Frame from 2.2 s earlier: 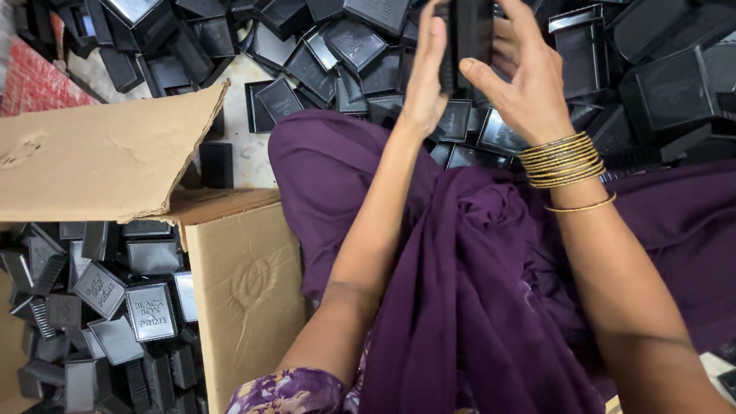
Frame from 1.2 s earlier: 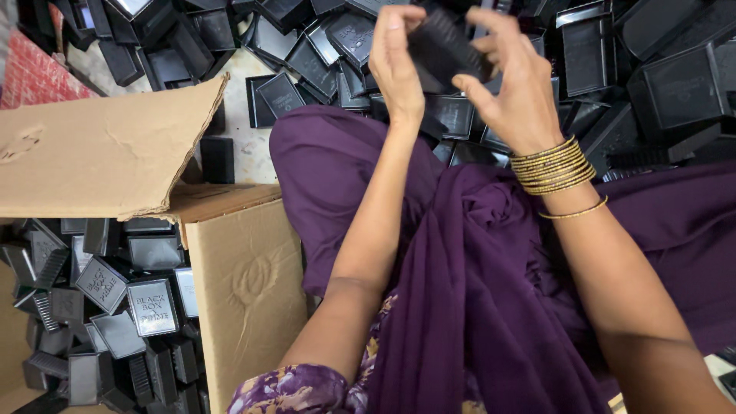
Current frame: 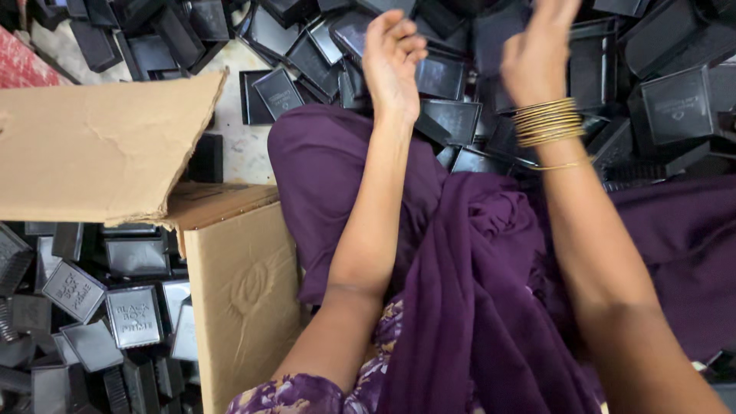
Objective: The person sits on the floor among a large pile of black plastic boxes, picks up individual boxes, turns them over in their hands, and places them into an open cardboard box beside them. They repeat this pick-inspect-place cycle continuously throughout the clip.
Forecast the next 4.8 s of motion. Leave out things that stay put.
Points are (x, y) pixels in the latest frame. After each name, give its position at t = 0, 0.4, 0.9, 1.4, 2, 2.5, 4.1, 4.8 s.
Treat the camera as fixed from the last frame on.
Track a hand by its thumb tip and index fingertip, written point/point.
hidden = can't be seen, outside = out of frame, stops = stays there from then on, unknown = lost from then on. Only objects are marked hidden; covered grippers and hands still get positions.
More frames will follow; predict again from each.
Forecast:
black plastic box half: hidden (447, 69) (436, 52) (442, 50) (435, 55) (436, 47) hidden hidden
black plastic box half: hidden (469, 54) (487, 37) (479, 27) (451, 48) (445, 38) hidden hidden
left hand: (376, 20)/(398, 12) (429, 19)/(467, 20) (401, 14)/(438, 14) (407, 20)/(442, 3) (410, 21)/(439, 7) (393, 19)/(427, 4) (440, 78)/(432, 46) (398, 11)/outside
right hand: (524, 39)/outside (492, 47)/(490, 31) (506, 31)/(523, 14) (466, 51)/outside (444, 65)/(471, 6) (441, 79)/(466, 11) unknown

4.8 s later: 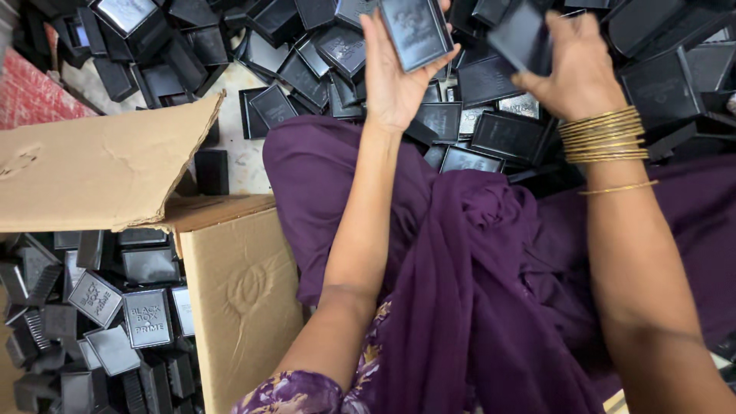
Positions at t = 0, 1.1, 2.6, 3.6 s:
black plastic box half: (414, 30) (433, 63) (123, 375) (123, 375)
black plastic box half: (521, 37) (437, 56) (121, 375) (121, 375)
black plastic box half: (488, 80) hidden (500, 75) (432, 53)
black plastic box half: hidden hidden (513, 10) (454, 50)
left hand: (372, 20)/outside (378, 31)/(406, 38) (502, 101)/(501, 39) (412, 36)/(436, 19)
right hand: (515, 82)/(552, 18) (450, 88)/(462, 44) (541, 22)/outside (448, 92)/(476, 48)

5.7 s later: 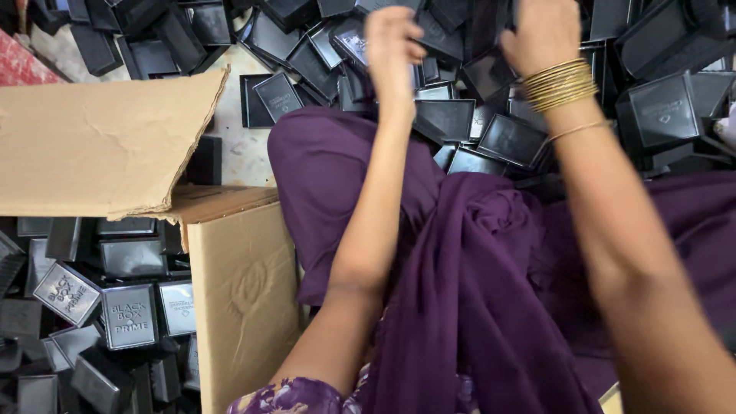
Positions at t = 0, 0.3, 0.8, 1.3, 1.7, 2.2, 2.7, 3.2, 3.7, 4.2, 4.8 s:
black plastic box half: hidden hidden (430, 29) (450, 52) (459, 51) (447, 77) (479, 41) hidden hidden hidden hidden
black plastic box half: hidden hidden (577, 28) (487, 31) (473, 47) (450, 70) (479, 36) hidden hidden hidden hidden
left hand: (399, 23)/(407, 16) (478, 88)/(469, 62) (434, 40)/(439, 3) (426, 24)/(453, 4) (434, 28)/(457, 8) (399, 24)/(421, 53) (346, 42)/(391, 20) (360, 34)/(384, 25) (399, 28)/(414, 24) (445, 122)/(458, 94) (416, 24)/(433, 2)
right hand: (504, 29)/(515, 3) (579, 20)/(590, 16) (575, 65)/(598, 30) (489, 62)/outside (461, 85)/(489, 9) (459, 98)/(463, 60) (463, 68)/(476, 34) (524, 55)/(514, 26) unknown

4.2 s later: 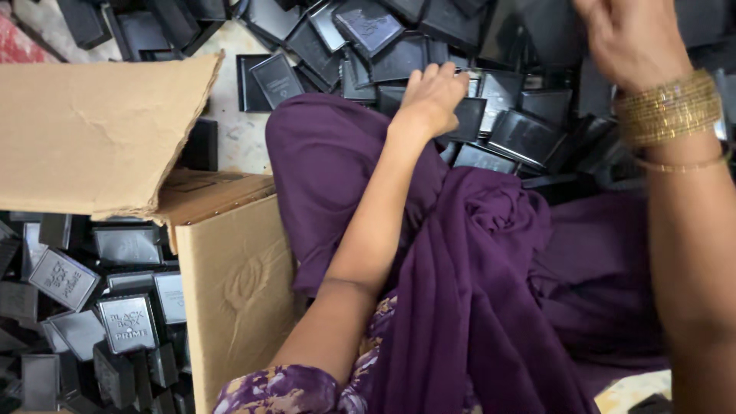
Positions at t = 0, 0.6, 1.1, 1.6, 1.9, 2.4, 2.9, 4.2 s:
black plastic box half: hidden (454, 31) (475, 55) (478, 55) (490, 57) (486, 59) (488, 56) (436, 79)
black plastic box half: hidden (591, 47) (505, 42) (496, 54) (503, 56) (499, 55) (498, 55) (441, 73)
left hand: (451, 113)/(466, 84) (423, 11)/outside (463, 16)/outside (459, 25)/outside (475, 31)/outside (472, 31)/(503, 2) (478, 40)/(500, 3) (380, 26)/(414, 61)
right hand: (589, 29)/(595, 7) (573, 84)/(622, 42) (492, 81)/(532, 11) (480, 94)/(514, 14) (484, 100)/outside (484, 92)/(523, 2) (481, 97)/(518, 5) (453, 118)/(469, 77)

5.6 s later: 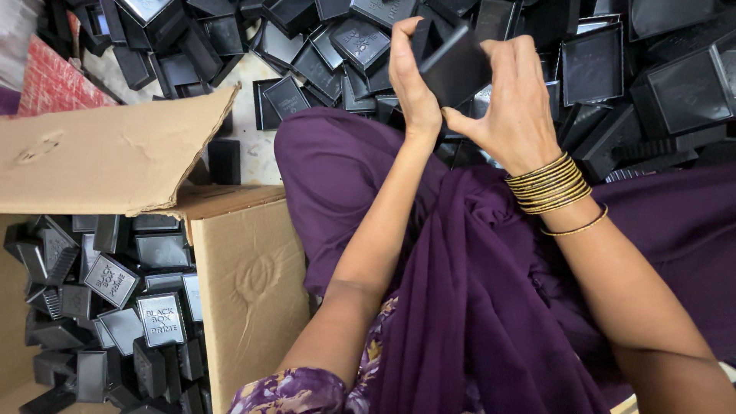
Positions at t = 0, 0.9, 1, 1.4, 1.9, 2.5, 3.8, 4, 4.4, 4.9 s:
black plastic box half: (453, 67) (435, 68) (442, 70) (445, 77) (451, 89) (457, 67) (112, 292) hidden hidden hidden
black plastic box half: (457, 64) (482, 46) (466, 59) (459, 73) (461, 89) (461, 64) (115, 289) hidden hidden hidden
left hand: (398, 44)/(426, 33) (391, 22)/(435, 34) (405, 21)/(449, 38) (419, 22)/(453, 37) (431, 26)/(465, 41) (404, 24)/(448, 36) (324, 52)/(346, 40) (311, 25)/(328, 15) (412, 49)/(409, 38) (436, 69)/(426, 64)
right hand: (452, 111)/(487, 43) (467, 97)/(503, 4) (463, 103)/(494, 11) (444, 122)/(472, 32) (445, 104)/(461, 34) (460, 98)/(482, 45) (327, 88)/(303, 52) unknown

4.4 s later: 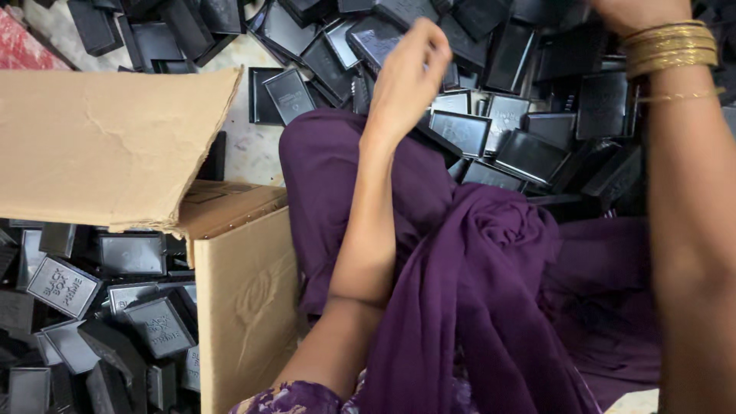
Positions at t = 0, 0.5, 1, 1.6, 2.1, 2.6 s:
black plastic box half: hidden (458, 100) (490, 62) (473, 67) (442, 92) (321, 103)
black plastic box half: hidden (607, 45) (542, 37) (487, 63) (445, 86) (324, 101)
left hand: (439, 65)/(437, 53) (455, 87)/(445, 80) (446, 35)/(476, 5) (440, 38)/(467, 11) (388, 41)/(414, 63) (333, 52)/(369, 28)
right hand: (584, 10)/(585, 6) (643, 37)/(602, 9) (520, 68)/(559, 12) (473, 106)/(497, 41) (456, 125)/(472, 92) (380, 148)/(398, 83)

